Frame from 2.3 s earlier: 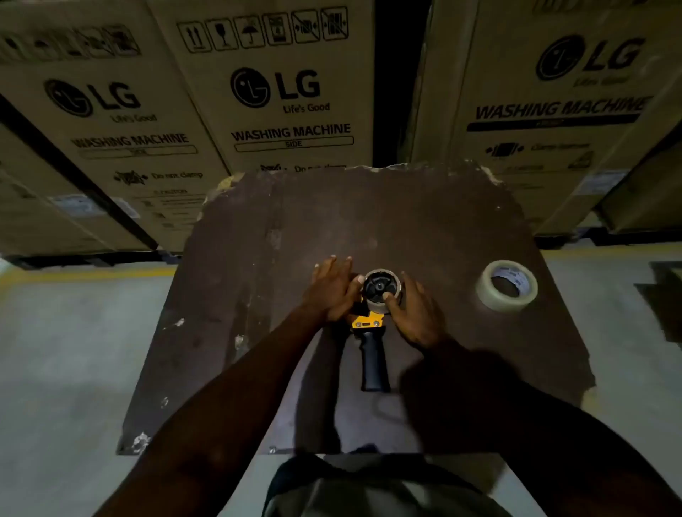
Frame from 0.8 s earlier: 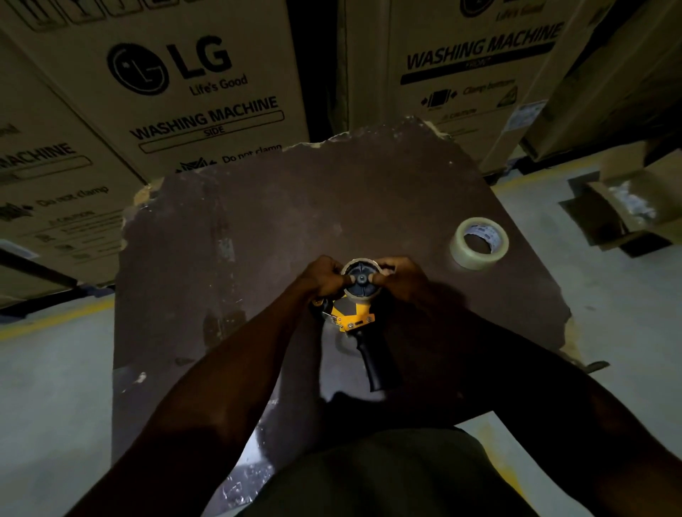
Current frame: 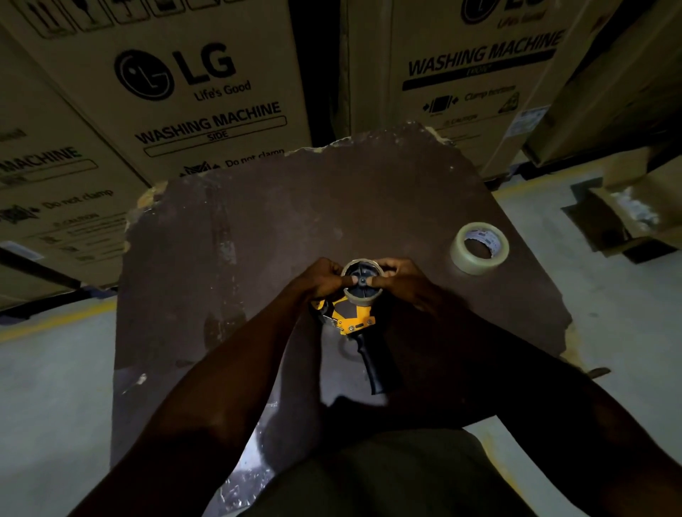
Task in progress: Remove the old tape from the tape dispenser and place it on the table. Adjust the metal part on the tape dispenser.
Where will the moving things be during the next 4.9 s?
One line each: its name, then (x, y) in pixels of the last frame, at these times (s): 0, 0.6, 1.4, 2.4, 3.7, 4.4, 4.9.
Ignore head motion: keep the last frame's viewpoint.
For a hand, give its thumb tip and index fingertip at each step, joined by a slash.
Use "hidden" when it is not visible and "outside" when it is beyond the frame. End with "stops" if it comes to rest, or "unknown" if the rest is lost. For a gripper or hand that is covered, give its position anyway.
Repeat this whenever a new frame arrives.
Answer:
nearly empty tape roll: (362, 280) (363, 279) (366, 270) (475, 301) (524, 326) stops
left hand: (355, 279)/(345, 291) (357, 280)/(346, 291) (362, 263)/(341, 275) (391, 279)/(393, 286) (318, 344)/(326, 349) (320, 344)/(329, 353) (320, 328)/(332, 339)
right hand: (366, 285)/(367, 271) (365, 283)/(367, 269) (364, 270)/(367, 259) (460, 315)/(473, 277) (365, 352)/(383, 340) (354, 344)/(359, 355) (351, 336)/(359, 343)

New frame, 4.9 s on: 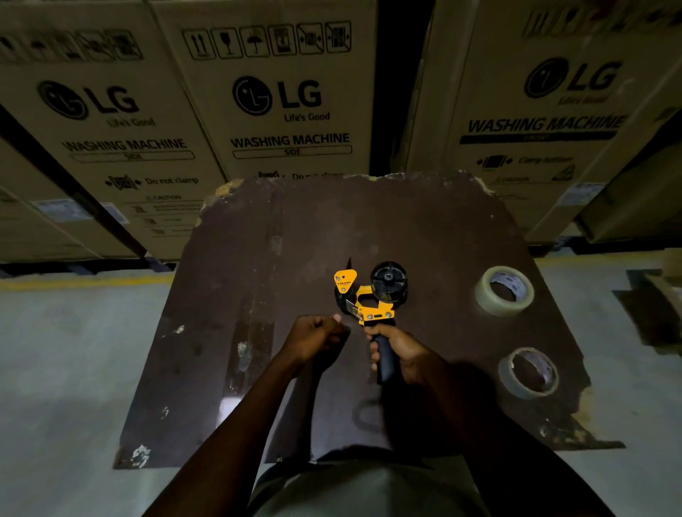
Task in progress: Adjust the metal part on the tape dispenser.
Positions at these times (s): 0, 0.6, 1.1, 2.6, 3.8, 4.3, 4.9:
yellow and black tape dispenser: (375, 312) (381, 227) (381, 179) (379, 170) (382, 230) (374, 285) (374, 310)
left hand: (339, 317)/(347, 331) (350, 209)/(358, 226) (344, 154)/(354, 169) (337, 177)/(353, 185) (330, 237)/(332, 231) (335, 278)/(339, 273) (350, 301)/(357, 295)
right hand: (364, 335)/(370, 342) (367, 249)/(369, 255) (363, 202)/(368, 205) (360, 191)/(358, 191) (367, 251)/(367, 256) (366, 307)/(367, 312) (366, 329)/(365, 341)

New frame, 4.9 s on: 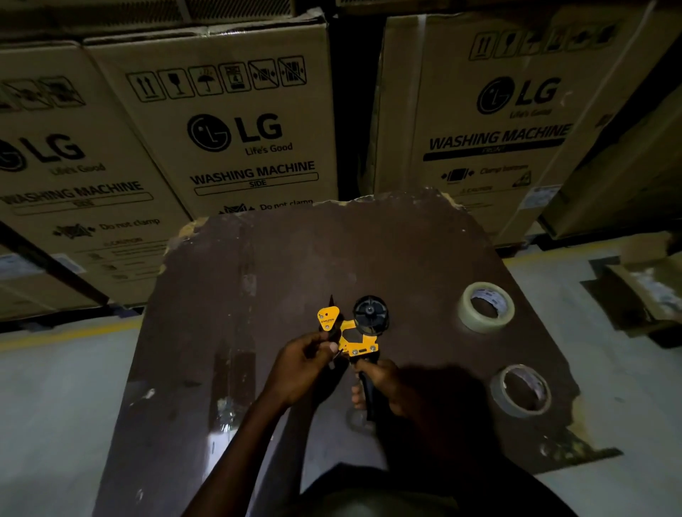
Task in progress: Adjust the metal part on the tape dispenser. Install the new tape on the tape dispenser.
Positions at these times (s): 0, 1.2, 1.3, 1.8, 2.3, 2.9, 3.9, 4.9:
full clear tape roll: (486, 307) (506, 307) (505, 306) (495, 306) (500, 297) (476, 287) (393, 287) (381, 281)
left hand: (334, 346)/(341, 338) (436, 313)/(446, 317) (453, 309)/(457, 312) (466, 309)/(463, 308) (463, 299)/(465, 300) (449, 288)/(458, 287) (375, 274)/(385, 285) (363, 270)/(378, 276)
right hand: (354, 367)/(354, 380) (484, 322)/(508, 308) (490, 323)/(510, 309) (483, 334)/(482, 310) (484, 301)/(479, 303) (466, 286)/(450, 287) (393, 287)/(391, 283) (384, 262)/(389, 236)

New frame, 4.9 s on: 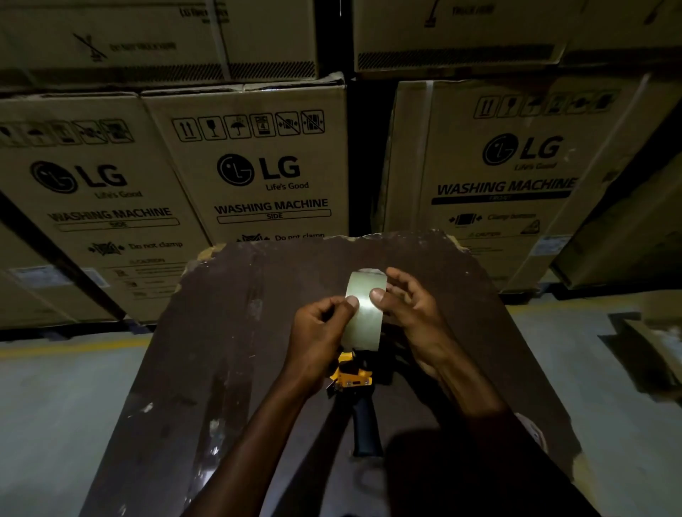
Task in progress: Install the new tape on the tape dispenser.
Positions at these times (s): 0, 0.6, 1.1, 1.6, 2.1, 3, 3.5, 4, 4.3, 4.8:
left hand: (352, 299)/(366, 307) (345, 281)/(344, 276) (361, 299)/(362, 266) (366, 298)/(365, 280) (363, 291)/(359, 290) (343, 278)/(338, 293) (337, 289)/(335, 306) (325, 296)/(331, 300) (317, 292)/(321, 299) (314, 314)/(314, 315)
right hand: (371, 293)/(382, 271) (363, 299)/(367, 270) (374, 295)/(369, 265) (373, 296)/(368, 263) (369, 306)/(361, 264) (362, 309)/(372, 264) (366, 316)/(372, 278) (373, 315)/(362, 277) (362, 306)/(362, 274) (373, 328)/(370, 277)

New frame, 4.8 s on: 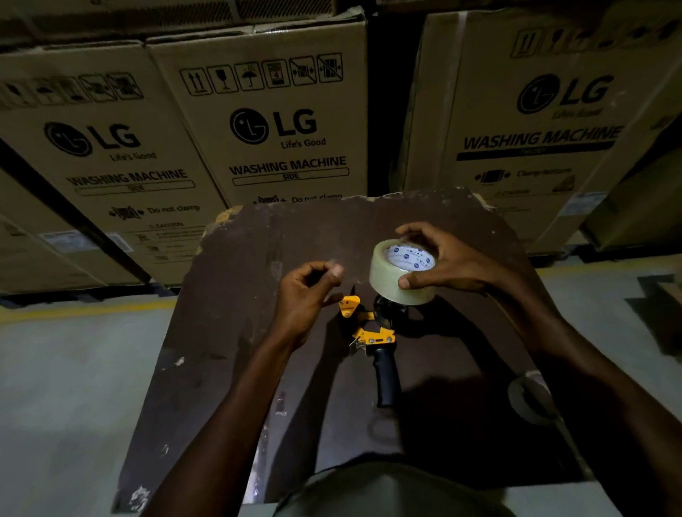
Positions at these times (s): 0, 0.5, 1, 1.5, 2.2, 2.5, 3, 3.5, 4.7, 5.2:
full clear tape roll: (404, 271) (398, 288) (393, 299) (387, 299) (387, 298) (390, 299) (390, 300) (391, 305) stops
left hand: (339, 272)/(339, 272) (347, 310)/(348, 308) (350, 324)/(353, 329) (348, 321)/(341, 340) (371, 294)/(365, 297) (370, 293)/(371, 304) (370, 296)/(373, 309) (375, 298)/(371, 293) (358, 329)/(348, 344) (351, 334)/(343, 346)
right hand: (401, 284)/(396, 234) (398, 312)/(388, 258) (393, 323)/(385, 274) (389, 321)/(382, 274) (386, 317)/(383, 270) (407, 285)/(400, 290) (404, 293)/(398, 298) (406, 287)/(403, 304) (405, 298)/(399, 302) (392, 357)/(394, 370)

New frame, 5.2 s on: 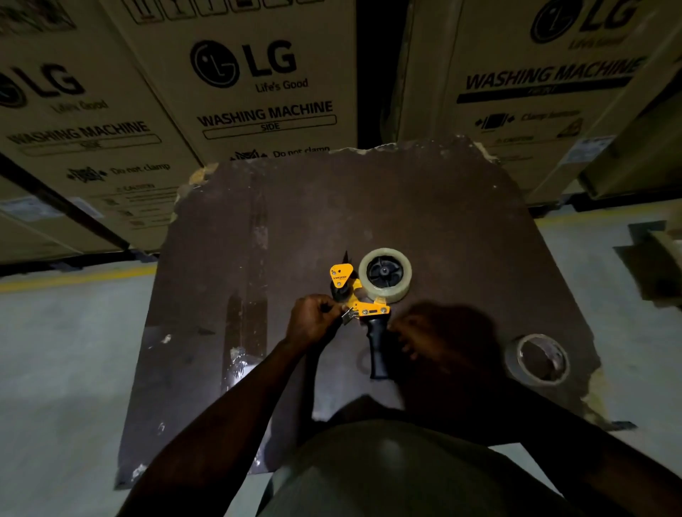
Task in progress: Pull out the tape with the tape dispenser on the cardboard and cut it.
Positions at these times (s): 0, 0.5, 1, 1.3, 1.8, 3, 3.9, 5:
left hand: (346, 305)/(338, 317) (343, 306)/(337, 314) (329, 313)/(327, 321) (309, 315)/(309, 323) (292, 311)/(286, 317) (330, 265)/(331, 278) (337, 272)/(335, 289) (337, 274)/(338, 278)
right hand: (389, 326)/(391, 339) (360, 333)/(367, 341) (367, 329)/(371, 335) (366, 329)/(371, 338) (365, 332)/(371, 337) (367, 334)/(367, 344) (350, 314)/(354, 305) (385, 307)/(393, 309)

